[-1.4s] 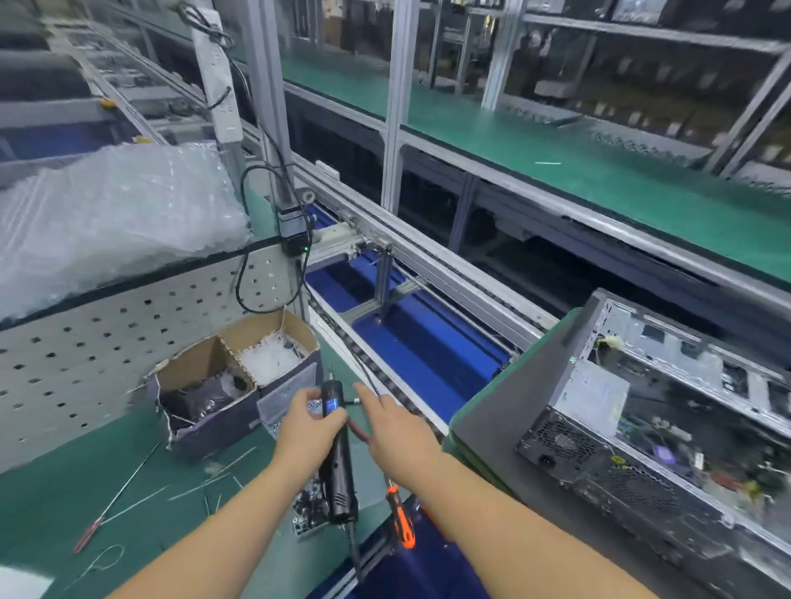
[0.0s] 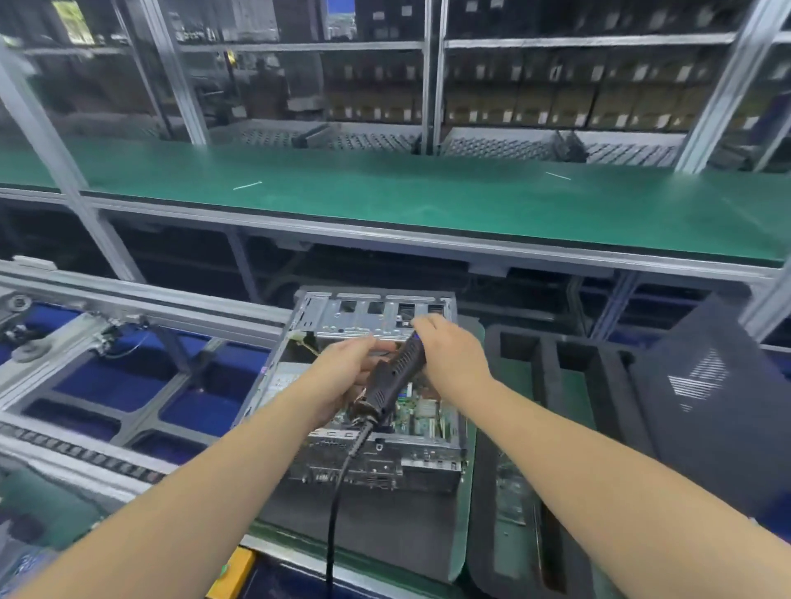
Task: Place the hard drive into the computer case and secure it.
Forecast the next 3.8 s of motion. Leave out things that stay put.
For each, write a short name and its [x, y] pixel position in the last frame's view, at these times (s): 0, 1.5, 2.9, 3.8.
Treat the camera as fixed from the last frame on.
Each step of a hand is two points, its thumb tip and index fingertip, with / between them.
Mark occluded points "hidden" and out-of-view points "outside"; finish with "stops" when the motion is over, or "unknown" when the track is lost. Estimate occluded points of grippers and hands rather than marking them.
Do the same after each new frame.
black corded electric screwdriver: [392, 374] [567, 458] [467, 345] [452, 298]
left hand: [378, 342]/[396, 353] [468, 454]/[467, 446] [403, 318]/[404, 321] [398, 299]/[405, 297]
right hand: [431, 359]/[416, 329] [534, 428]/[528, 393] [438, 309]/[437, 312] [399, 293]/[411, 285]

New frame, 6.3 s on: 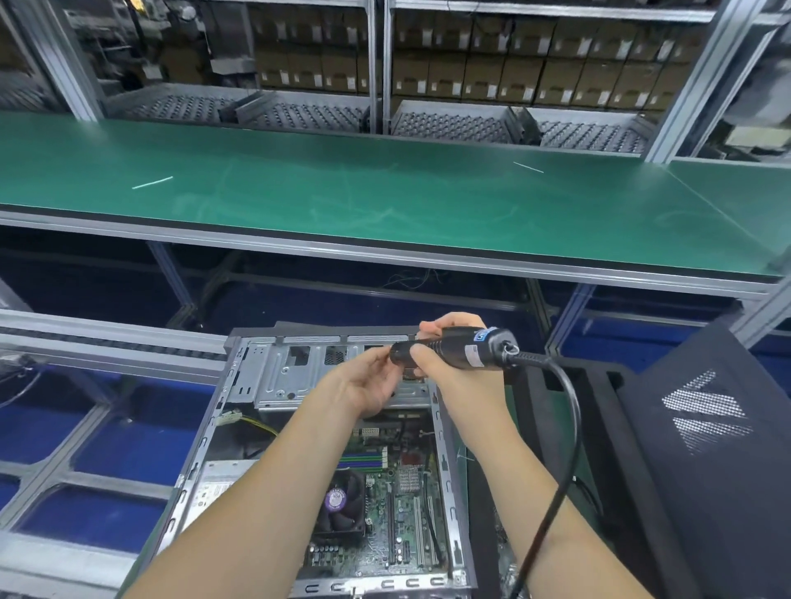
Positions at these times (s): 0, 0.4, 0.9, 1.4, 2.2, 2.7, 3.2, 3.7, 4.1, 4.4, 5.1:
black corded electric screwdriver: [455, 350] [458, 350] [459, 349] [451, 346] [482, 330] [474, 325] [465, 325] [459, 324] [458, 325] [451, 324] [447, 319]
hard drive: [402, 413] [402, 413] [402, 413] [402, 413] [402, 413] [379, 371] [373, 369] [370, 371] stops
small silver screw: hidden hidden hidden hidden [409, 348] [402, 349] [400, 355] [394, 355] stops
left hand: [404, 352]/[406, 357] [406, 352]/[411, 359] [411, 354]/[416, 359] [401, 350]/[405, 359] [342, 443]/[359, 444] [348, 404]/[377, 404] [371, 391]/[396, 398] [376, 388]/[395, 388] [379, 381]/[400, 381] [381, 383]/[405, 384] [382, 383]/[406, 384]
right hand: [418, 356]/[435, 330] [418, 356]/[436, 328] [417, 358]/[435, 330] [421, 354]/[438, 319] [461, 324]/[475, 305] [454, 316]/[466, 301] [445, 315]/[454, 303] [442, 312]/[454, 302] [440, 314]/[452, 304] [434, 315]/[445, 303] [427, 313]/[437, 301]

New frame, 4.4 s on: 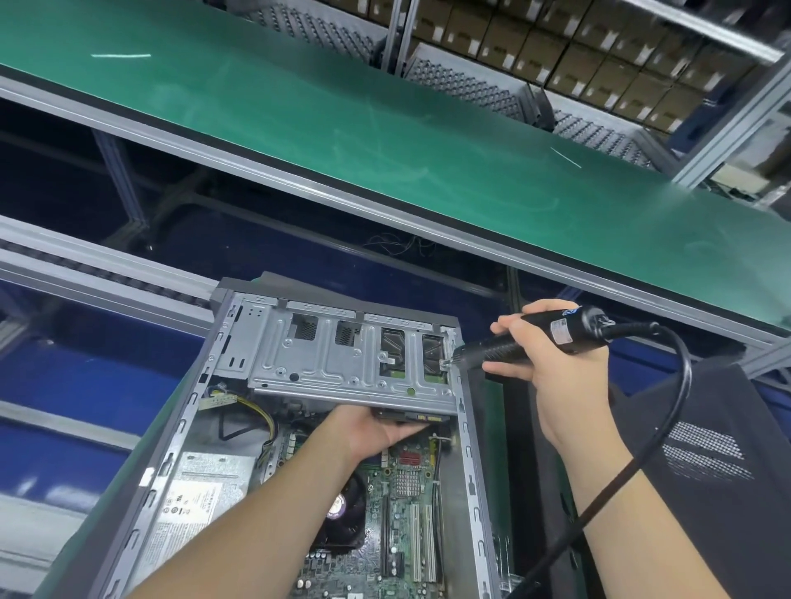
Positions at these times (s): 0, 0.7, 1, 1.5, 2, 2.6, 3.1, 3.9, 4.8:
black corded electric screwdriver: [533, 340] [527, 332] [519, 325] [521, 325] [514, 317] [511, 314] [507, 312] [502, 316] [688, 458]
hard drive: [409, 373] [410, 372] [410, 371] [410, 370] [410, 369] [410, 369] [410, 370] [410, 370] [454, 379]
left hand: [397, 374]/[421, 379] [401, 376]/[426, 381] [399, 374]/[423, 378] [399, 376]/[422, 378] [402, 381]/[418, 381] [401, 381]/[417, 381] [398, 380]/[413, 381] [395, 379]/[413, 383] [513, 518]/[496, 508]
right hand: [515, 325]/[525, 311] [504, 319]/[514, 306] [490, 313]/[502, 301] [494, 318]/[504, 304] [480, 311]/[494, 296] [481, 308]/[490, 296] [475, 304]/[485, 290] [472, 313]/[477, 292] [659, 439]/[687, 435]

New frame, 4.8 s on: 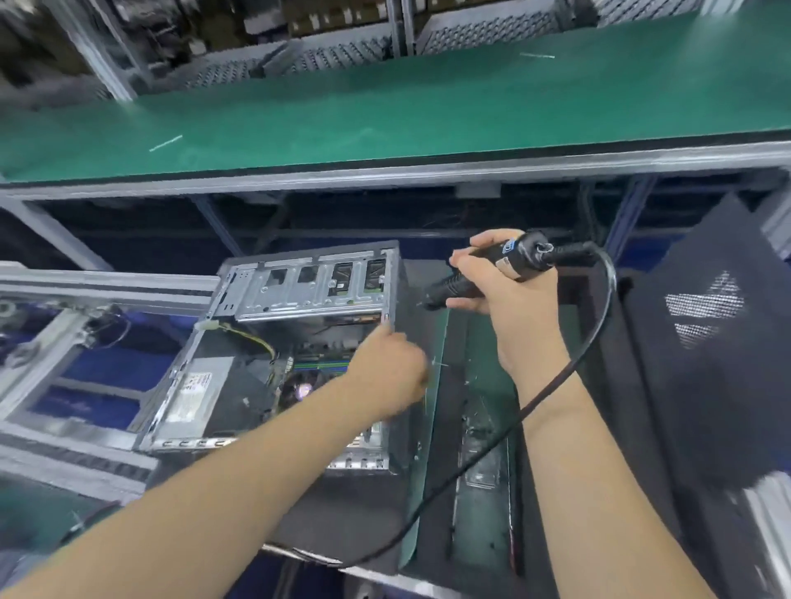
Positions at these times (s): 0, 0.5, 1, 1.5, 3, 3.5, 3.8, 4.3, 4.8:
black corded electric screwdriver: [488, 270] [515, 317] [524, 312] [521, 301] [519, 266] [518, 262] stops
left hand: [418, 375]/[411, 373] [423, 433]/[428, 421] [424, 439]/[425, 428] [446, 372]/[444, 372] [397, 295]/[405, 294] [394, 289]/[400, 286] [390, 282]/[400, 282] [394, 275]/[397, 285] [391, 274]/[394, 287]
right hand: [461, 262]/[472, 249] [490, 304]/[503, 294] [499, 300]/[510, 290] [505, 289]/[512, 279] [508, 251]/[518, 234] [505, 249]/[516, 229] [506, 247]/[519, 226] [510, 247]/[521, 225] [508, 239]/[520, 217]

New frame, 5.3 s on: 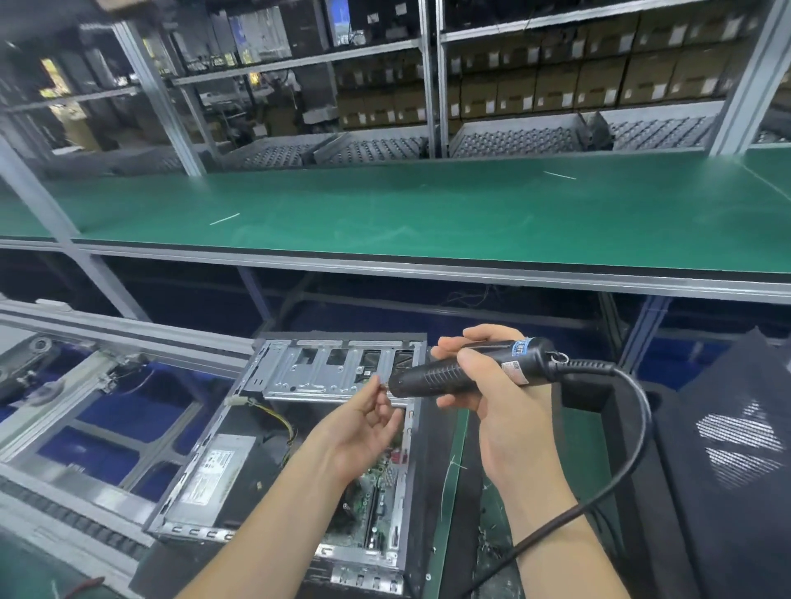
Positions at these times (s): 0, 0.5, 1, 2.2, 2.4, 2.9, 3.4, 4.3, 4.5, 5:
black corded electric screwdriver: [472, 371] [373, 322] [368, 325] [364, 323] [366, 321] [360, 319] [352, 319] [354, 307] [351, 300] [355, 293]
hard drive: [381, 368] [381, 368] [378, 377] [373, 377] [372, 376] [372, 377] [364, 374] [371, 375] stops
small silver screw: [382, 387] [349, 371] [319, 358] [319, 359] [321, 360] [317, 358] [310, 358] [361, 357] [361, 350] [353, 344]
left hand: [386, 378]/[390, 395] [313, 384]/[331, 410] [345, 373]/[367, 381] [340, 375]/[364, 377] [340, 375]/[364, 377] [340, 375]/[365, 377] [334, 377]/[355, 385] [359, 358]/[360, 363] [356, 353]/[361, 357] [347, 351]/[353, 345]
right hand: [464, 356]/[468, 336] [362, 310]/[370, 298] [357, 313]/[360, 304] [349, 312]/[358, 303] [350, 310]/[362, 303] [344, 311]/[356, 304] [339, 311]/[343, 305] [340, 293]/[355, 287] [340, 286]/[351, 281] [353, 277]/[348, 272]

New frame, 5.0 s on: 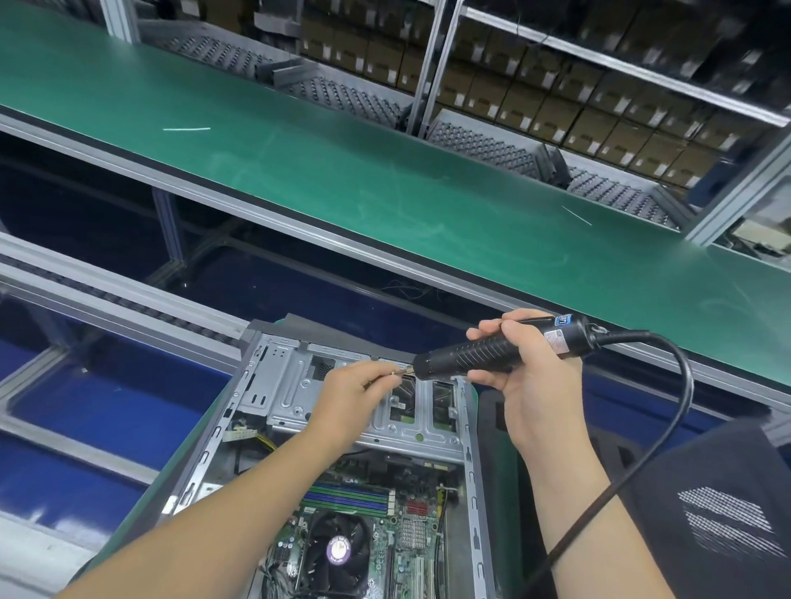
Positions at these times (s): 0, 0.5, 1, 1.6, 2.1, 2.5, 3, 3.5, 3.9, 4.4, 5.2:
black corded electric screwdriver: [507, 348] [504, 349] [513, 352] [488, 359] [470, 352] [465, 353] [459, 350] [449, 346] [449, 347] [450, 351] [450, 355]
small silver screw: [402, 372] [406, 380] [412, 381] [400, 397] [396, 396] stops
left hand: [392, 379]/[401, 373] [400, 389]/[407, 387] [406, 385]/[396, 352] [374, 404]/[388, 417] [375, 408]/[395, 409] stops
right hand: [503, 323]/[505, 317] [497, 325]/[498, 316] [503, 330]/[506, 319] [477, 339]/[479, 328] [452, 337]/[456, 324] [447, 340]/[450, 327] [436, 339]/[441, 325] [422, 341]/[425, 330] [424, 341]/[426, 328] [428, 346]/[429, 332] [429, 347]/[429, 335]

